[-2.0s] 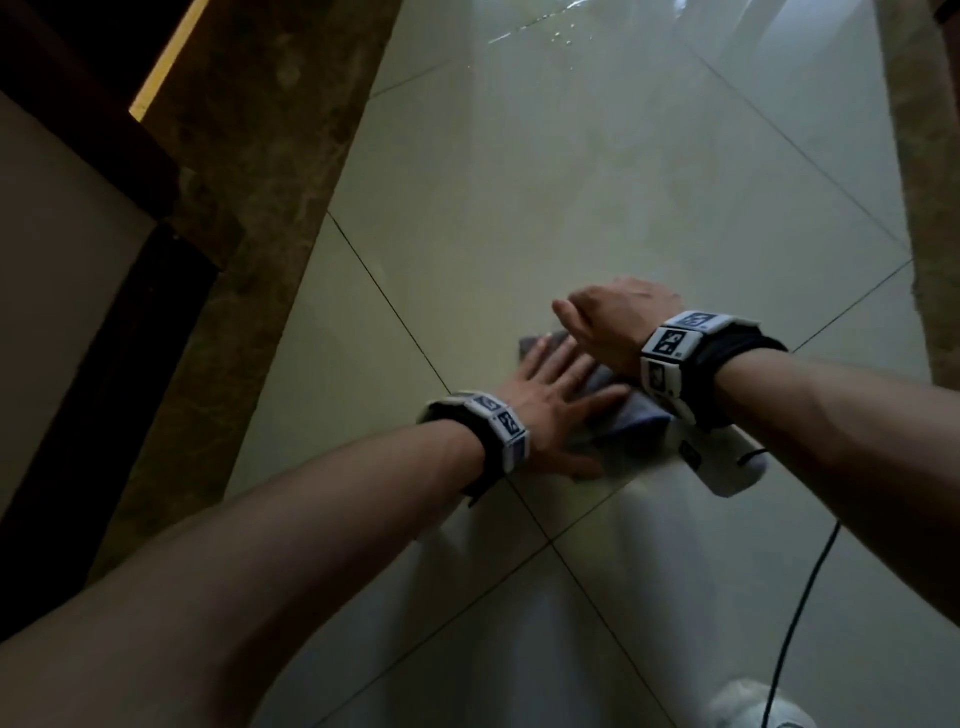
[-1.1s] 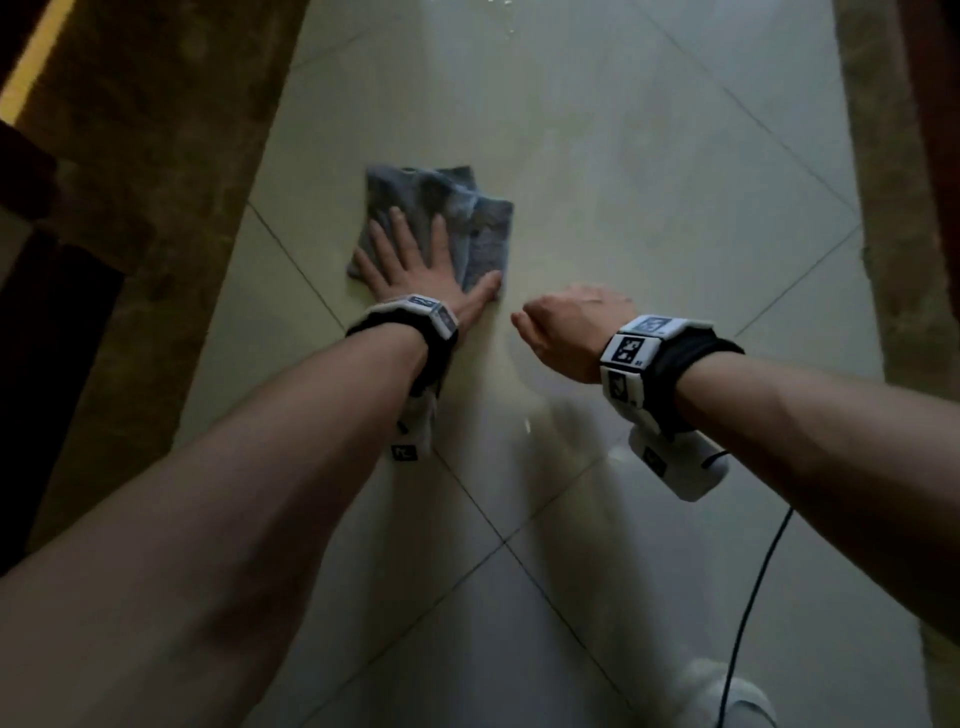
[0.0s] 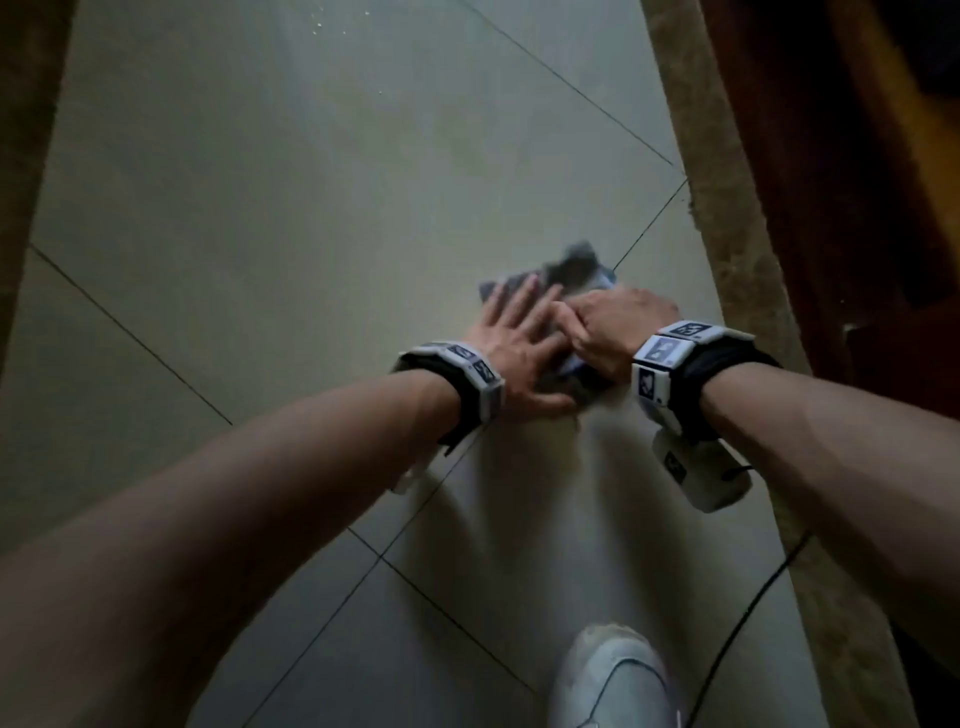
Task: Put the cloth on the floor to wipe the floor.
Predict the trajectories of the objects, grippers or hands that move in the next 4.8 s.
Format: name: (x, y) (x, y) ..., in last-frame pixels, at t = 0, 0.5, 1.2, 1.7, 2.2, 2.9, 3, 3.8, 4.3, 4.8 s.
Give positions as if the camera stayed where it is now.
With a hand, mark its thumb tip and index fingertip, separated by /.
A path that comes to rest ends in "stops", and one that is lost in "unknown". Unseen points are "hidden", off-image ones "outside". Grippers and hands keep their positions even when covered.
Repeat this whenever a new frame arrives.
gray folded cloth: (555, 312) (475, 208) (625, 221) (682, 284) (607, 298) (264, 370) (236, 337) (249, 235) (247, 249) (280, 246)
left hand: (568, 407)/(574, 327) (525, 276)/(482, 201) (658, 282)/(637, 216) (655, 348)/(664, 303) (595, 369)/(614, 294) (256, 447)/(262, 340) (247, 416)/(225, 314) (179, 271)/(119, 219) (68, 162)/(3, 71) (223, 180)/(197, 166)
right hand: (549, 303)/(567, 323) (576, 343)/(610, 374) (641, 321)/(647, 359) (684, 316)/(699, 362) (655, 307)/(659, 352) (385, 294)/(417, 322) (374, 292)/(406, 320) (287, 214)/(317, 215) (224, 274)/(213, 244) (285, 296)/(247, 255)

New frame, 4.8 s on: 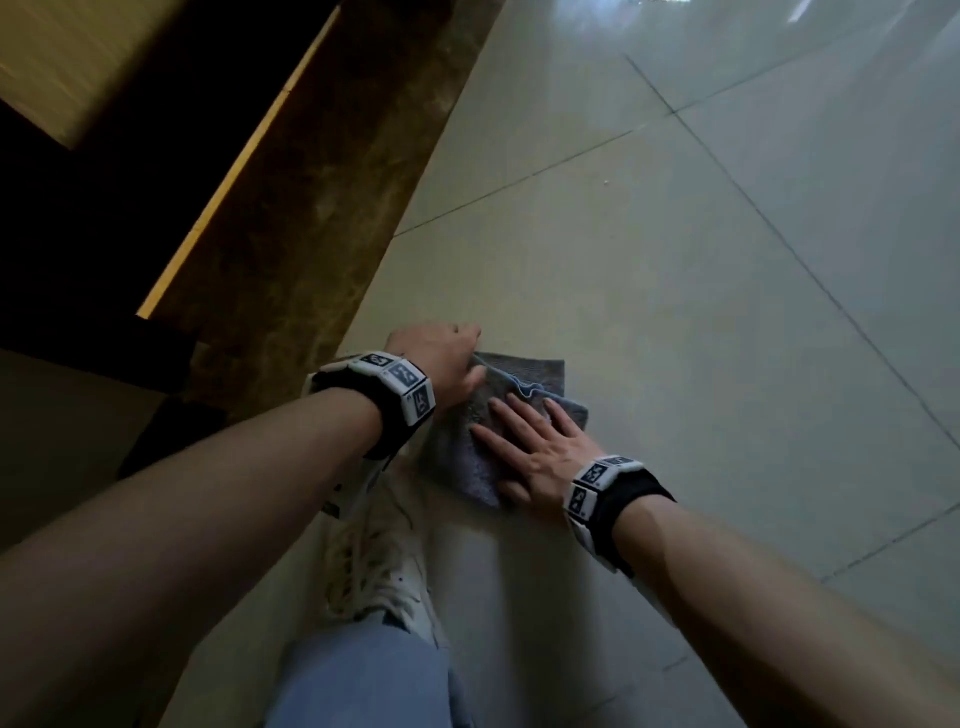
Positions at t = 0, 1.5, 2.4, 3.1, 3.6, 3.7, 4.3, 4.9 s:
gray folded cloth: (507, 426) (525, 388) (508, 344) (416, 344) (600, 363) (649, 374) (566, 371) (835, 442)
left hand: (486, 368)/(469, 341) (443, 338)/(421, 323) (391, 326)/(377, 320) (351, 339)/(334, 331) (471, 320)/(452, 303) (490, 316)/(470, 298) (512, 342)/(494, 319) (605, 367)/(593, 344)
right hand: (497, 480)/(477, 421) (474, 421)/(479, 361) (484, 377)/(485, 325) (376, 396)/(361, 342) (548, 391)/(567, 335) (595, 397)/(624, 345) (497, 407)/(511, 352) (745, 447)/(788, 397)

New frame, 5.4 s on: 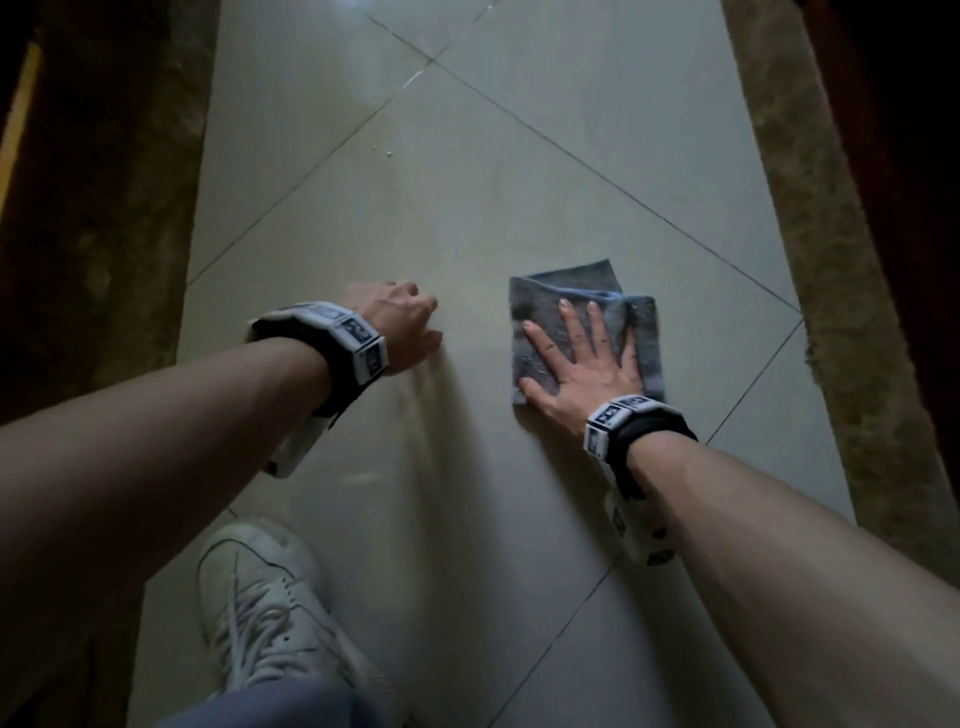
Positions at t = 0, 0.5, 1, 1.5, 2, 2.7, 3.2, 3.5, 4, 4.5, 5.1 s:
gray folded cloth: (585, 336) (641, 302) (549, 335) (568, 289) (439, 317) (407, 310) (424, 291) (541, 256) (395, 320) (676, 269) (480, 293)
left hand: (443, 328)/(425, 308) (457, 335)/(442, 316) (419, 316)/(404, 301) (416, 316)/(408, 309) (336, 335)/(322, 306) (293, 339)/(275, 318) (264, 367)/(233, 334) (286, 359)/(261, 328) (325, 339)/(301, 307) (450, 301)/(431, 263) (427, 323)/(406, 307)
right hand: (524, 379)/(533, 321) (561, 331)/(590, 275) (508, 387)/(503, 329) (493, 320)/(518, 262) (401, 364)/(392, 314) (362, 373)/(345, 320) (396, 345)/(382, 289) (493, 295)/(511, 242) (358, 390)/(337, 332) (615, 294)/(651, 248) (416, 372)/(416, 307)

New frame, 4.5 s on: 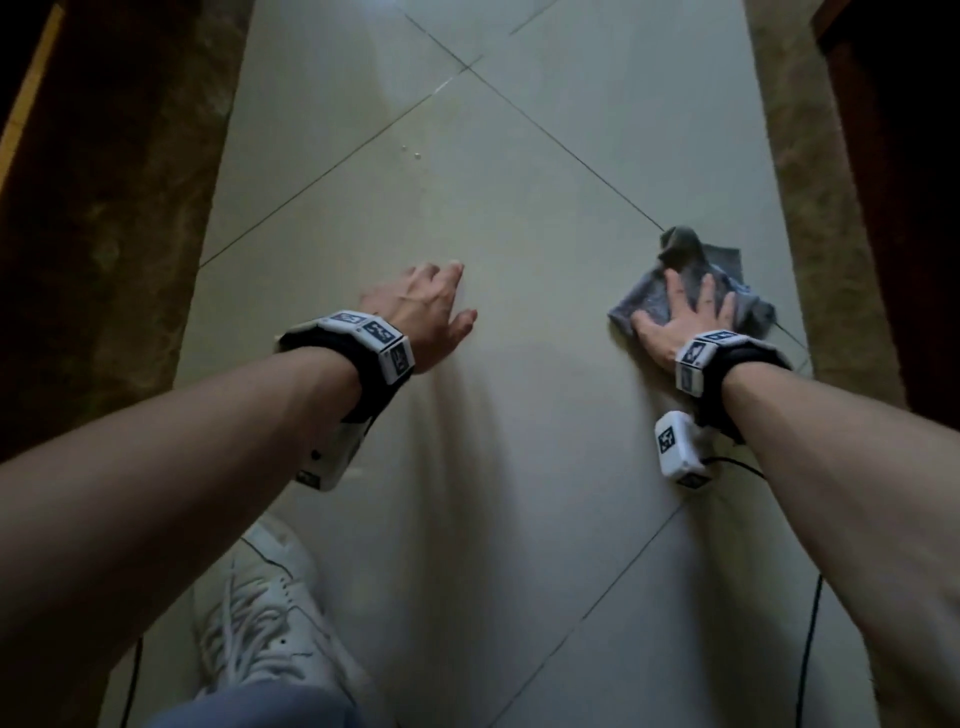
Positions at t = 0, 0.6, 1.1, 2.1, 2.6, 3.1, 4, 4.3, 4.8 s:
gray folded cloth: (693, 297) (499, 302) (585, 265) (586, 228) (594, 219) (435, 217) (473, 200) (341, 211) (260, 259)
left hand: (473, 309)/(454, 269) (447, 329)/(424, 310) (411, 334)/(390, 320) (485, 174)/(488, 153) (438, 146)/(427, 140) (335, 137)/(331, 128) (277, 136)/(281, 123) (199, 202)/(186, 197) (245, 186)/(237, 180)
right hand: (632, 316)/(669, 274) (429, 377)/(433, 311) (528, 305)/(546, 253) (529, 266)/(550, 211) (527, 253)/(552, 201) (371, 258)/(378, 199) (411, 239)/(427, 187) (283, 264)/(283, 209) (232, 331)/(200, 283)

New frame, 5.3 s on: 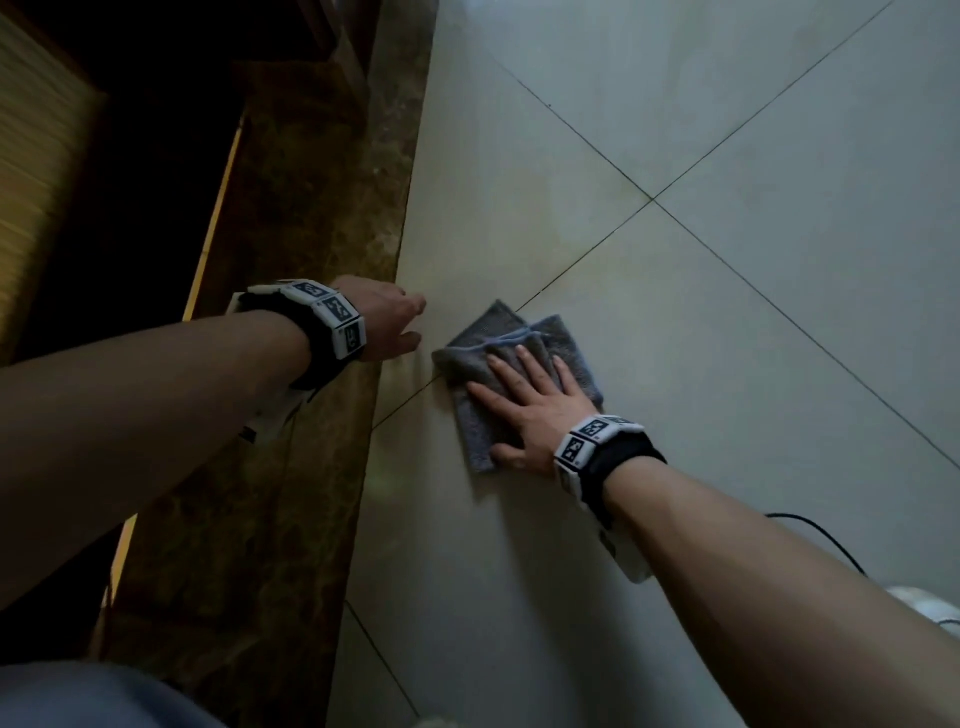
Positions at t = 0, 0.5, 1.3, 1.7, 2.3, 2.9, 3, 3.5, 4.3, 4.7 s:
gray folded cloth: (516, 383) (533, 382) (624, 378) (745, 364) outside (770, 349) (794, 344) (885, 337) (928, 294) (613, 292)
left hand: (428, 331)/(418, 304) (493, 330)/(476, 320) (592, 309)/(579, 290) (620, 310)/(610, 288) (734, 325)/(719, 293) (686, 299)/(669, 271) (701, 299)/(683, 271) (718, 299)/(698, 276) (676, 266)/(654, 251) (555, 243)/(535, 233)
right hand: (489, 448)/(471, 378) (499, 442)/(479, 376) (608, 429)/(585, 376) (715, 409)/(710, 349) (915, 420)/outside (697, 391)/(708, 334) (728, 383)/(742, 327) (780, 358)/(827, 308) (858, 306)/(888, 269) (567, 343)/(557, 291)

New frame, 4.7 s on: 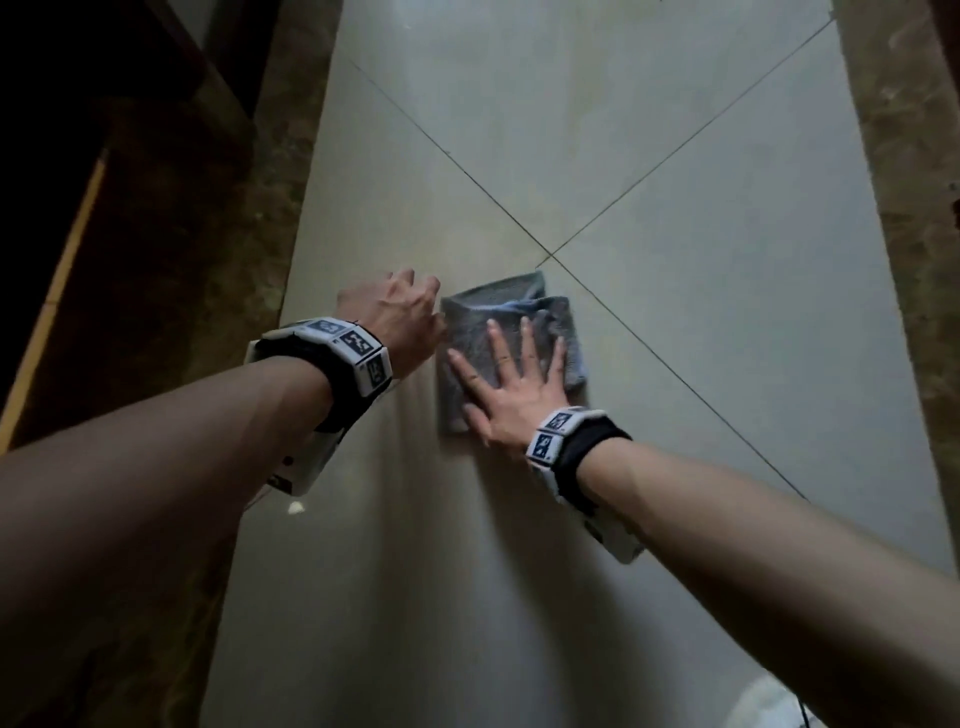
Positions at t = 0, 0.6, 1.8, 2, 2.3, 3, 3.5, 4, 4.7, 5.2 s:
gray folded cloth: (510, 353) (573, 328) (477, 272) (351, 312) (354, 319) (405, 317) (468, 226) (453, 206) (469, 218) (629, 206)
left hand: (443, 306)/(426, 292) (391, 312)/(373, 296) (357, 303)/(345, 271) (316, 314)/(304, 286) (306, 306)/(289, 278) (422, 284)/(411, 264) (449, 189)/(426, 181) (367, 119)/(346, 105) (509, 152)/(493, 151) (569, 141)/(551, 135)
right hand: (463, 408)/(453, 351) (524, 360)/(547, 311) (428, 310)/(439, 258) (305, 389)/(299, 336) (331, 378)/(317, 321) (377, 405)/(366, 347) (440, 290)/(430, 235) (428, 272)/(418, 227) (438, 252)/(429, 224) (591, 238)/(599, 200)

